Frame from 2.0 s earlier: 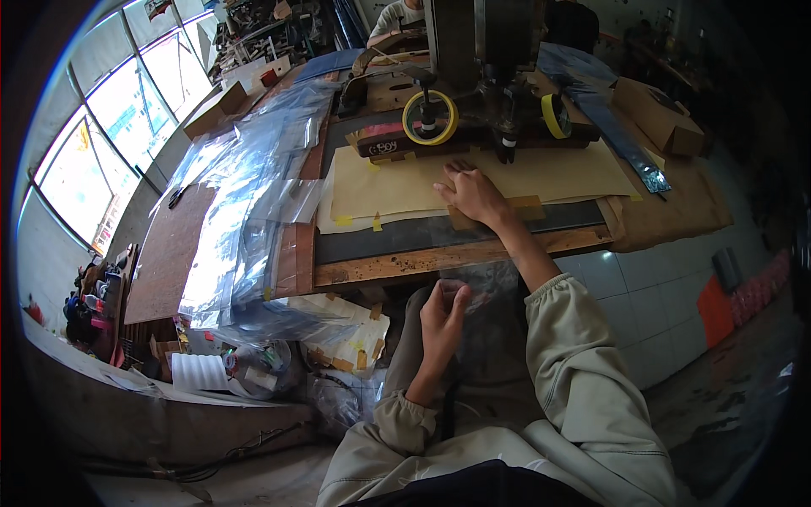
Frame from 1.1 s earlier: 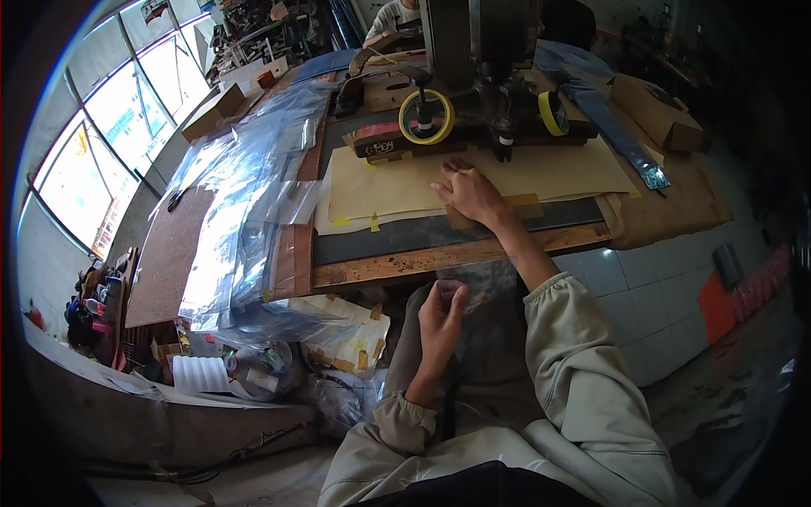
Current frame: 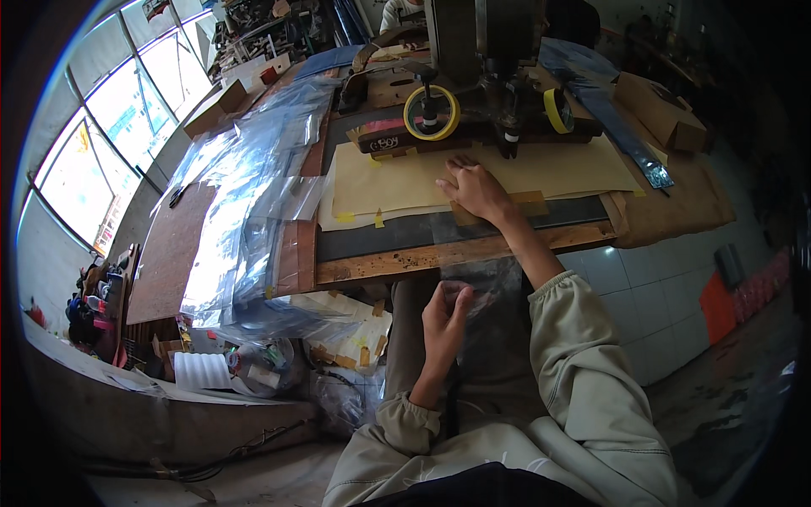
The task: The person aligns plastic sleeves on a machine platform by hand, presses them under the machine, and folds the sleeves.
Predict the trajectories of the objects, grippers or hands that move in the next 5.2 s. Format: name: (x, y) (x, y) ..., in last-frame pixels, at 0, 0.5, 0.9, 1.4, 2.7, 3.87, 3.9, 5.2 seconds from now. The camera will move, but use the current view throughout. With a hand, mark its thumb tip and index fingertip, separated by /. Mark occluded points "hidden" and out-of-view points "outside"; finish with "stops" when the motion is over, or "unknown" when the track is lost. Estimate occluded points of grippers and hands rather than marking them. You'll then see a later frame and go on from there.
long clear plastic sleeve: (480, 274) (483, 281) (487, 274) (511, 276) (476, 277) (486, 298) (484, 298) (525, 293)
left hand: (466, 289)/(466, 290) (465, 285)/(468, 288) (469, 280)/(469, 278) (508, 288)/(504, 286) (453, 268)/(453, 265) (466, 288)/(468, 278) (466, 289)/(468, 278) (484, 323)/(501, 284)
right hand: (439, 182)/(450, 162) (443, 182)/(453, 160) (445, 185)/(454, 162) (447, 191)/(453, 172) (499, 265)/(506, 238) (539, 332)/(505, 284) (539, 338)/(500, 274) (551, 284)/(563, 284)

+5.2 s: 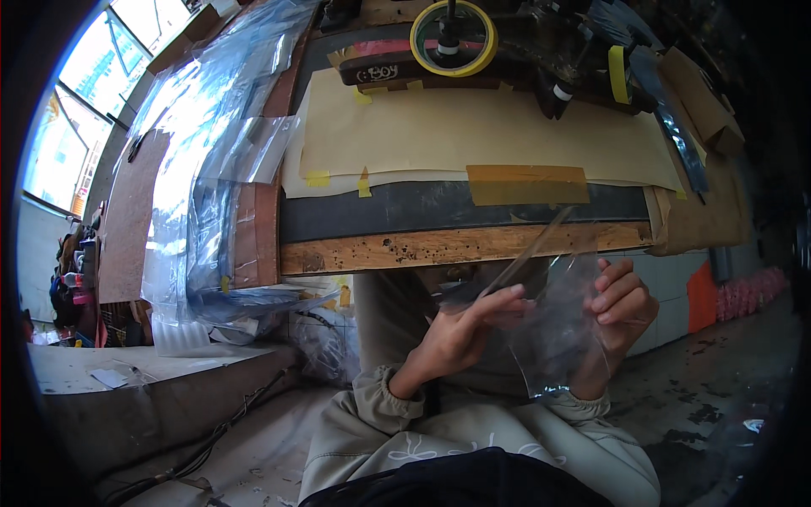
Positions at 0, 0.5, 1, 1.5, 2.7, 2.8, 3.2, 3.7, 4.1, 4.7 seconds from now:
long clear plastic sleeve: (547, 311) (547, 305) (542, 276) (530, 271) (512, 286) (512, 286) (507, 279) (509, 269) (510, 270) (497, 269)
left hand: (489, 327)/(520, 294) (498, 329)/(507, 314) (483, 316)/(492, 294) (475, 322)/(487, 304) (469, 323)/(472, 306) (468, 322)/(472, 305) (469, 306)/(474, 282) (471, 297)/(477, 272) (472, 299)/(479, 275) (465, 300)/(470, 275)
right hand: (582, 310)/(597, 315) (620, 263)/(632, 261) (610, 228)/(633, 210) (575, 216)/(573, 213) (444, 183)/(472, 130) (444, 179)/(470, 127) (440, 162)/(464, 114) (441, 155)/(463, 111) stops

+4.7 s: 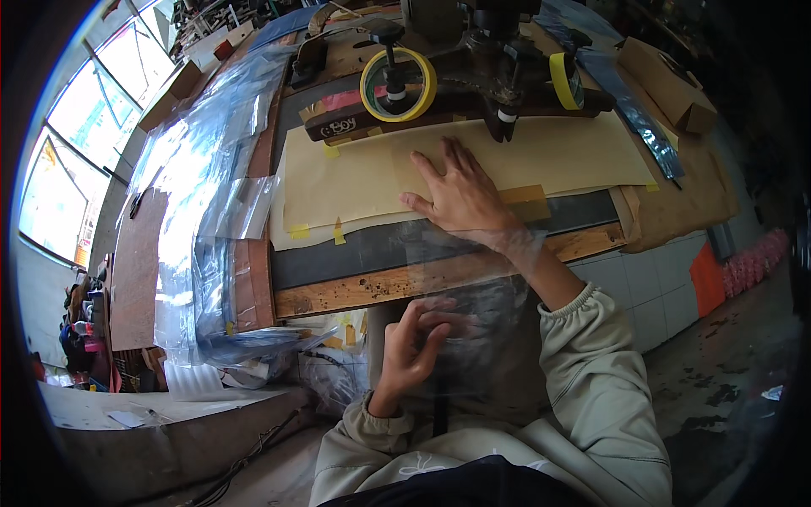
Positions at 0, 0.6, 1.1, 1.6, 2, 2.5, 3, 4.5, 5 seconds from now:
long clear plastic sleeve: (471, 294) (465, 286) (469, 276) (469, 280) (469, 280) (469, 282) (469, 282) (470, 284) (480, 312)
left hand: (444, 325)/(446, 302) (444, 317)/(445, 292) (445, 304)/(438, 277) (449, 301)/(440, 276) (450, 303)/(441, 276) (448, 305)/(437, 276) (449, 305)/(438, 278) (451, 316)/(449, 292) (453, 321)/(458, 295)
right hand: (405, 196)/(422, 151) (407, 189)/(422, 147) (427, 183)/(429, 178) (428, 186)/(433, 182) (430, 186)/(435, 182) (430, 188)/(433, 184) (429, 188)/(433, 184) (432, 186)/(433, 180) (442, 174)/(440, 162)

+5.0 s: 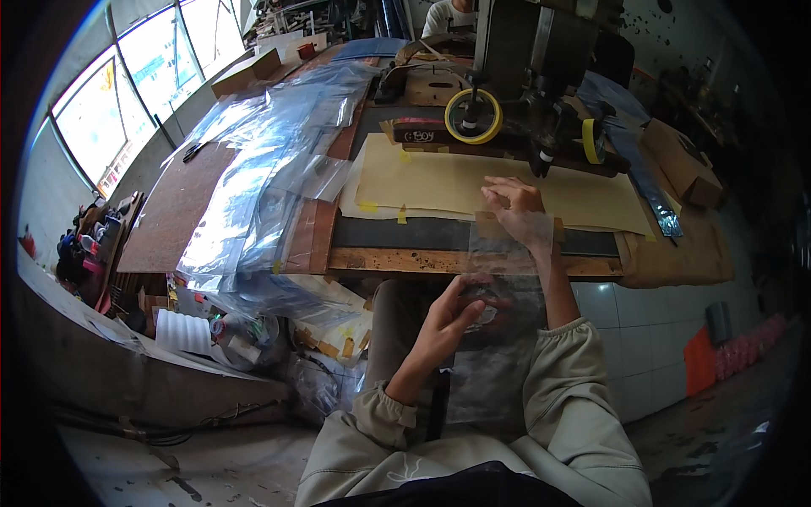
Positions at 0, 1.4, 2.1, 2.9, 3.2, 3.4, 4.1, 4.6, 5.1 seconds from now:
long clear plastic sleeve: (501, 304) (490, 328) (489, 328) (492, 306) (486, 301) stops
left hand: (482, 300)/(488, 280) (470, 353)/(475, 327) (468, 352)/(472, 329) (476, 293)/(480, 275) (471, 299)/(474, 280) (472, 299)/(476, 280) (476, 294)/(480, 271) stops
right hand: (488, 193)/(487, 186) (477, 186)/(473, 170) (478, 221)/(473, 200) (479, 186)/(473, 170) (476, 187)/(478, 177) (473, 195)/(483, 184) stops

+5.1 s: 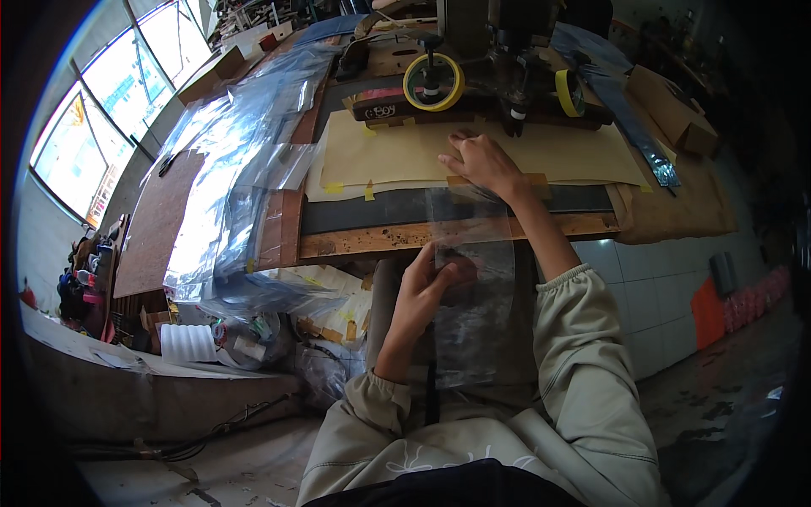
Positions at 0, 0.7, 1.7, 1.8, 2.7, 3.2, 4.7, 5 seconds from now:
long clear plastic sleeve: (473, 273) (476, 265) (476, 260) (476, 261) (475, 262) (476, 262) (487, 256) (534, 280)
left hand: (457, 266)/(460, 239) (457, 266)/(460, 241) (456, 261)/(454, 236) (457, 261)/(454, 235) (457, 261)/(450, 234) (457, 259)/(454, 234) (461, 253)/(465, 215) (505, 300)/(515, 248)
right hand: (442, 156)/(456, 146) (444, 158)/(456, 144) (446, 156)/(456, 142) (447, 155)/(456, 142) (446, 155)/(457, 141) (447, 155)/(457, 141) (456, 153)/(457, 136) (469, 171)/(468, 159)

